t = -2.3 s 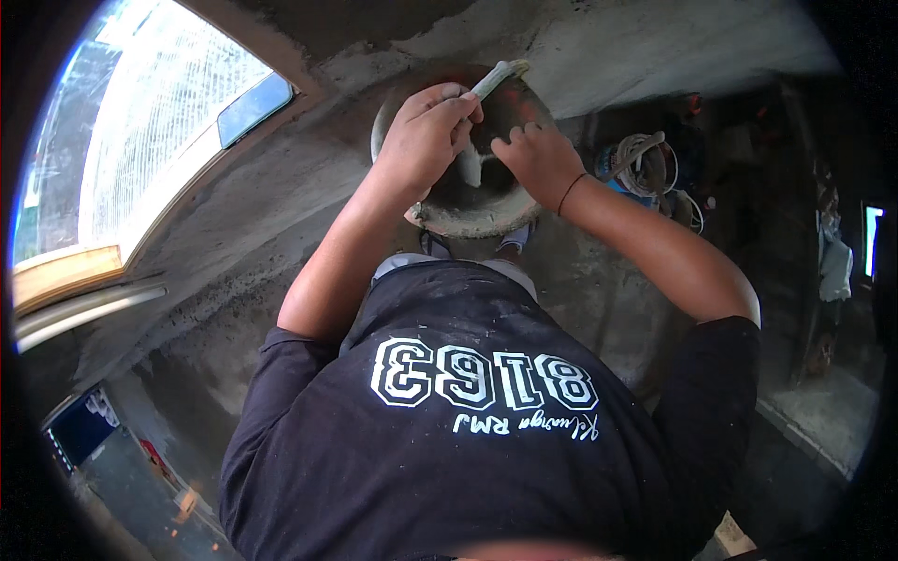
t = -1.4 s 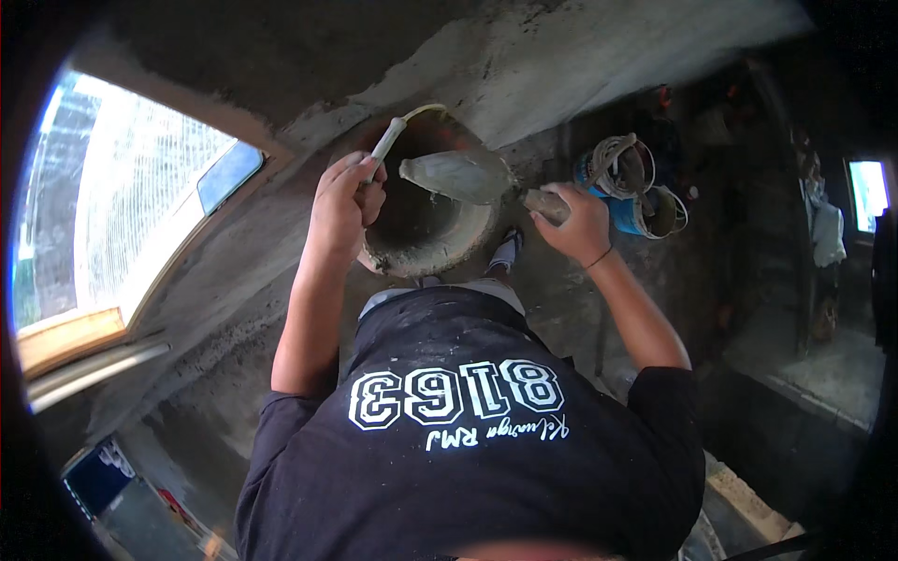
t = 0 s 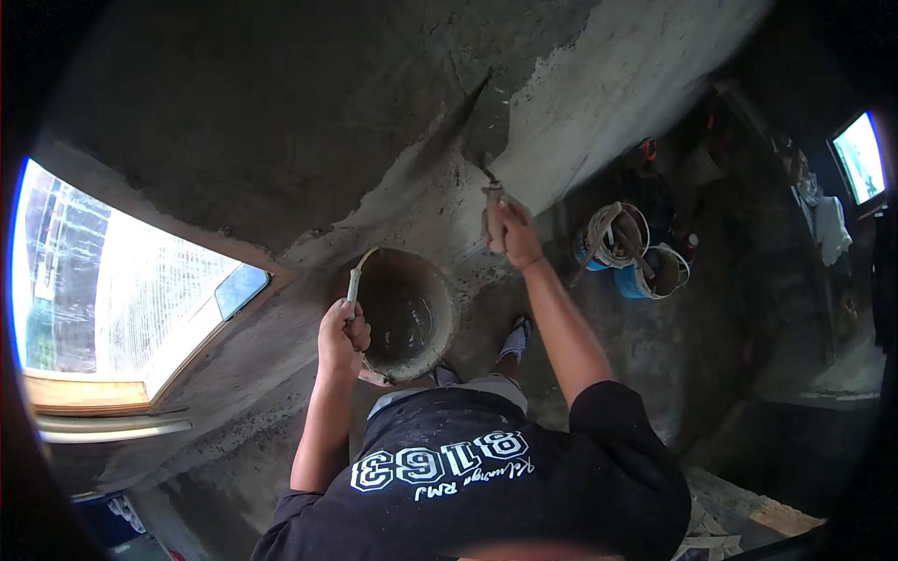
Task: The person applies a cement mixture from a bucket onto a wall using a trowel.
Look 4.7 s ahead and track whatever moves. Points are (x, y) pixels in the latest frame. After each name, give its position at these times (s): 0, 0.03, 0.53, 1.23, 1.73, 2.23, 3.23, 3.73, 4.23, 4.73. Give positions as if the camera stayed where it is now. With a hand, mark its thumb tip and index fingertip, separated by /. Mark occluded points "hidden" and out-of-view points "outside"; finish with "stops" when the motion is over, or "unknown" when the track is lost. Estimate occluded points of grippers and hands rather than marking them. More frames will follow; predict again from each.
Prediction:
pointed masonry trowel: (487, 147) (483, 149) (487, 138) (469, 137) (482, 133) (484, 135) (489, 125) (521, 142) (528, 138) (522, 142)
right hand: (500, 206)/(488, 206) (495, 207)/(481, 207) (491, 194)/(478, 196) (475, 194)/(460, 204) (482, 190)/(464, 202) (479, 192)/(462, 210) (484, 176)/(468, 187) (513, 189)/(499, 197) (517, 185)/(506, 202) (517, 178)/(510, 190)

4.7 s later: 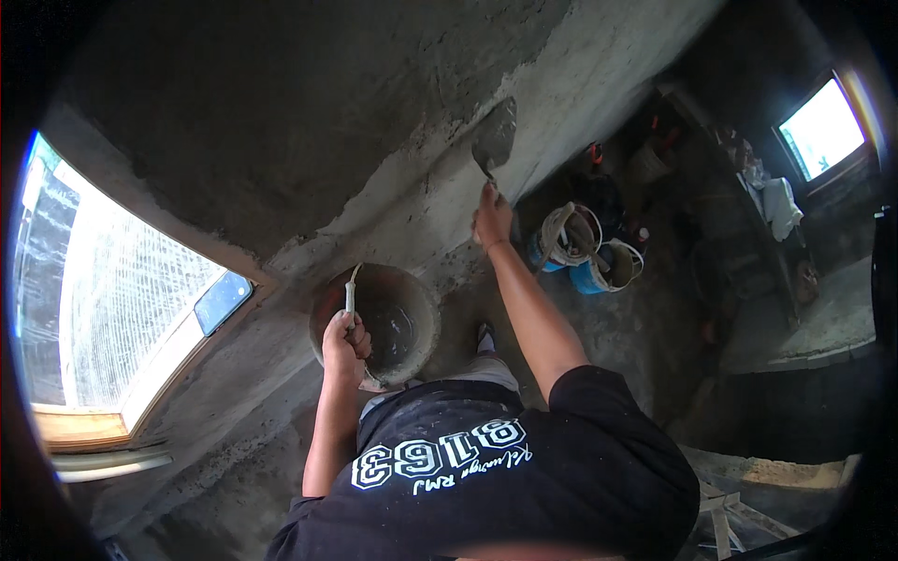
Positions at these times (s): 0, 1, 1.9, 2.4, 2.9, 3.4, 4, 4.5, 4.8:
cement-coated bucket with white handle: (375, 325) (427, 293) (426, 308) (423, 298) (413, 309) (405, 314) (396, 319) (398, 313) (408, 300)
pointed masonry trowel: (492, 149) (492, 92) (455, 136) (495, 118) (523, 133) (515, 138) (506, 134) (527, 143) (498, 99)
left hand: (346, 314)/(355, 322) (371, 291)/(382, 300) (370, 313)/(382, 319) (368, 303)/(379, 310) (364, 303)/(374, 311) (356, 310)/(367, 317) (347, 316)/(359, 324) (349, 310)/(360, 317) (355, 295)/(368, 302)
right hand: (489, 182)/(482, 194) (496, 134)/(480, 151) (472, 177)/(464, 192) (508, 171)/(498, 183) (517, 183)/(513, 191) (503, 170)/(496, 181) (494, 176)/(491, 184) (519, 171)/(511, 181) (498, 142)/(492, 156)

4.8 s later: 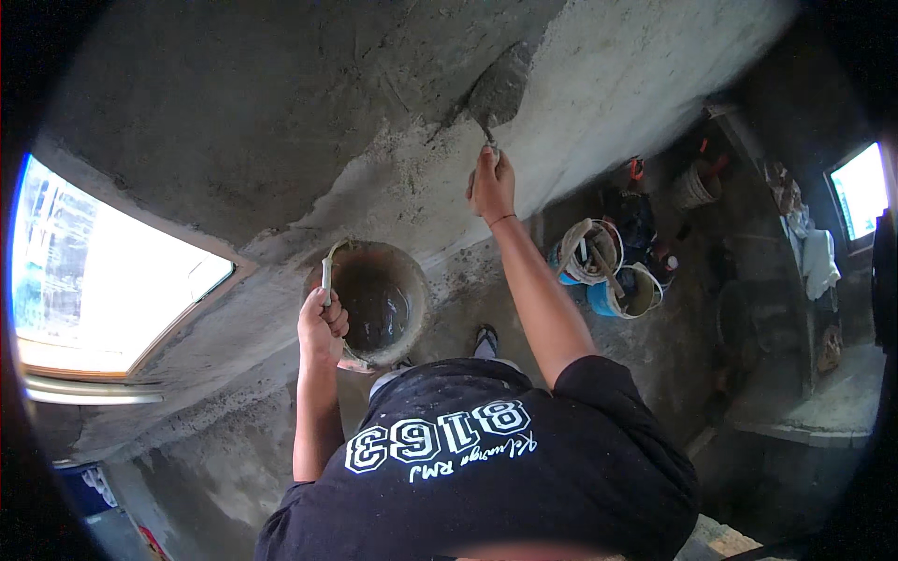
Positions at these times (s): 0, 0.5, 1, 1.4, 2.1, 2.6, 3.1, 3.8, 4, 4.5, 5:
cement-coated bucket with white handle: (369, 302) (375, 293) (367, 302) (365, 298) (352, 307) (343, 309) (356, 310) (358, 300) (358, 300) (365, 301) (369, 296)
pointed masonry trowel: (494, 102) (489, 200) (415, 283) (428, 272) (417, 293) (405, 279) (462, 258) (458, 229) (456, 232) (450, 166) (432, 152)
left hand: (319, 290)/(330, 298) (330, 263)/(341, 274) (345, 252)/(359, 264) (370, 239)/(381, 251) (367, 257)/(377, 268) (326, 271)/(338, 281) (326, 279)/(336, 288) stops
right hand: (489, 149)/(483, 163) (521, 255)/(527, 235) (457, 253)/(445, 246) (445, 254)/(448, 254) (423, 293)/(421, 287) (459, 286)/(456, 262) (505, 287)/(515, 265) (500, 263)/(509, 236) (495, 267)/(503, 239) (497, 210)/(500, 186) (481, 186)/(479, 186)

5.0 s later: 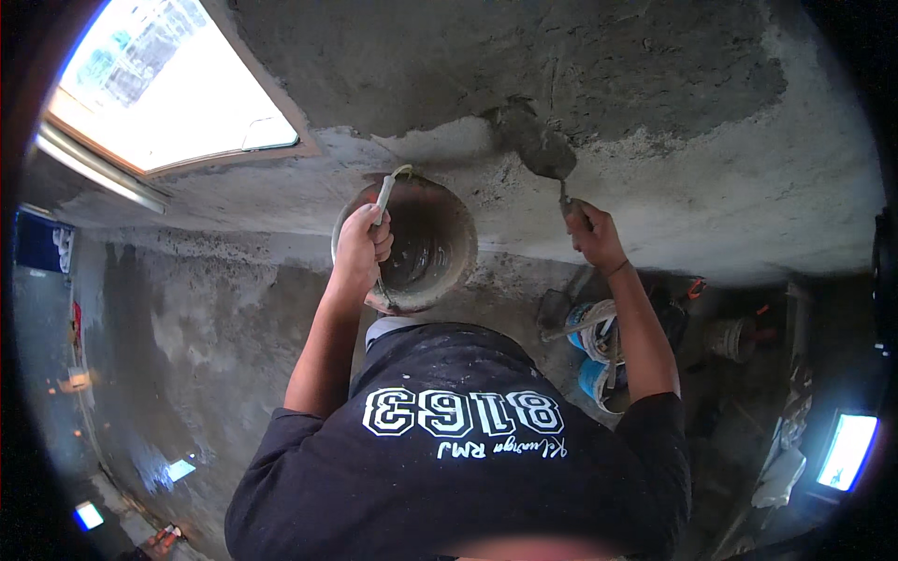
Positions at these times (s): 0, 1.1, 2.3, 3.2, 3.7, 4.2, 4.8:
cement-coated bucket with white handle: (406, 244) (433, 246) (441, 248) (431, 247) (425, 248) (426, 250) (399, 240)
pointed masonry trowel: (546, 154) (534, 156) (519, 194) (527, 152) (542, 144) (532, 151) (520, 163)
left hand: (375, 207)/(382, 220) (417, 196)/(425, 208) (415, 193)/(424, 205) (421, 191)/(428, 201) (424, 192)/(431, 202) (421, 194)/(428, 204) (378, 199)/(384, 211)
right hand: (568, 215)/(566, 213) (567, 226)/(576, 202) (550, 248)/(565, 229) (556, 215)/(572, 194) (562, 207)/(580, 198) (558, 214)/(574, 196) (525, 218)/(539, 207)

